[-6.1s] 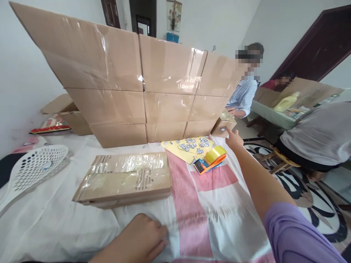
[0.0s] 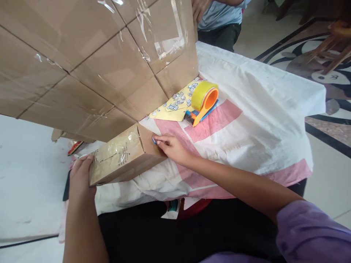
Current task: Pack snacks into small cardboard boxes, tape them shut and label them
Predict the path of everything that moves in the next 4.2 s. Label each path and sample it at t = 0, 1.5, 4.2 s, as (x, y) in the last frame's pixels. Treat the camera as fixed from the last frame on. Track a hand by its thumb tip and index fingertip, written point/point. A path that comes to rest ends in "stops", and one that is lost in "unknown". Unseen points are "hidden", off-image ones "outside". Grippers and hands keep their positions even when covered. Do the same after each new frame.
small taped cardboard box: (125, 156) (128, 154) (211, 32)
small blue and white sticker: (155, 140) (157, 138) (221, 39)
right hand: (157, 142)/(151, 140) (163, 148)/(155, 135) (226, 63)/(260, 37)

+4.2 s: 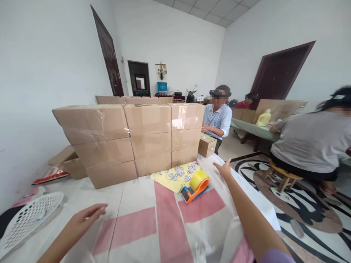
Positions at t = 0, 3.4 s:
red and clear snack bag: (50, 175) outside
left hand: (107, 204)/(108, 203) outside

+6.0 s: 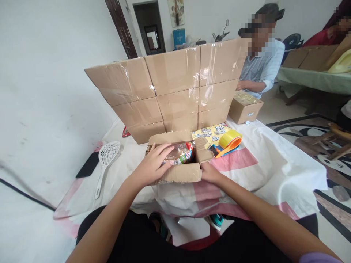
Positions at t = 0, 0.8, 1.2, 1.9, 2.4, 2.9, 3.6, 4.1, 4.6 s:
small cardboard box with torn flaps: (177, 159) (169, 161) (171, 160) (173, 167) (175, 163) (184, 167) stops
red and clear snack bag: (178, 153) (166, 159) (166, 159) (166, 159) hidden hidden hidden hidden hidden
left hand: (173, 161)/(177, 150) (152, 152)/(152, 151) (158, 153)/(144, 132) (154, 145)/(163, 152) (162, 158)/(167, 152) (171, 169)/(178, 159) (177, 172)/(184, 162) (179, 171)/(182, 161) (180, 173)/(180, 158)
right hand: (190, 174)/(188, 160) (197, 158)/(189, 157) (195, 154)/(198, 135) (194, 175)/(190, 155) (200, 161)/(198, 142) (193, 150)/(191, 148) (200, 150)/(203, 156) (201, 145)/(204, 151) (202, 151)/(204, 157)

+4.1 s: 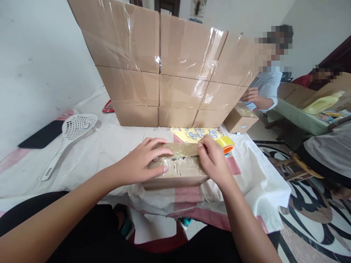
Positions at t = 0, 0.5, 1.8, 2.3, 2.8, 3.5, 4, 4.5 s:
small cardboard box with torn flaps: (175, 166) (177, 165) (179, 163) (179, 163) (181, 163) (177, 155) (179, 155) (157, 138)
orange and blue tape dispenser with yellow roll: (225, 145) (225, 145) (225, 145) (225, 145) (220, 145) (218, 144) (236, 153) (236, 175)
left hand: (167, 168)/(172, 157) (170, 171)/(173, 153) (85, 113)/(79, 121) (152, 141)/(159, 129) (160, 160)/(170, 162) (157, 159)/(168, 145) (172, 170)/(183, 159) (229, 213)/(234, 178)
right hand: (200, 144)/(201, 152) (204, 151)/(203, 158) (136, 259)/(143, 243) (225, 163)/(228, 160) (214, 146)/(214, 148) (213, 140)/(213, 140) (236, 145)/(232, 142) (245, 158)/(229, 167)

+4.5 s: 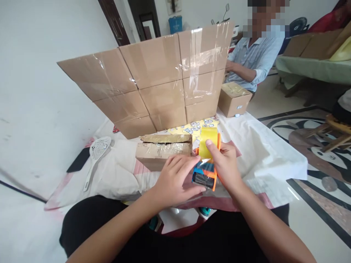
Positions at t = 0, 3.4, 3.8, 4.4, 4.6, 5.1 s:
orange and blue tape dispenser with yellow roll: (207, 157) hidden hidden (198, 150) stops
strip of clear tape: hidden (193, 167) (153, 155) (137, 154) (132, 148) (113, 152)
left hand: (206, 190)/(203, 160) (174, 166)/(176, 164) (150, 150)/(152, 152) (133, 145)/(140, 153) (128, 148)/(134, 157) (111, 151)/(121, 151)

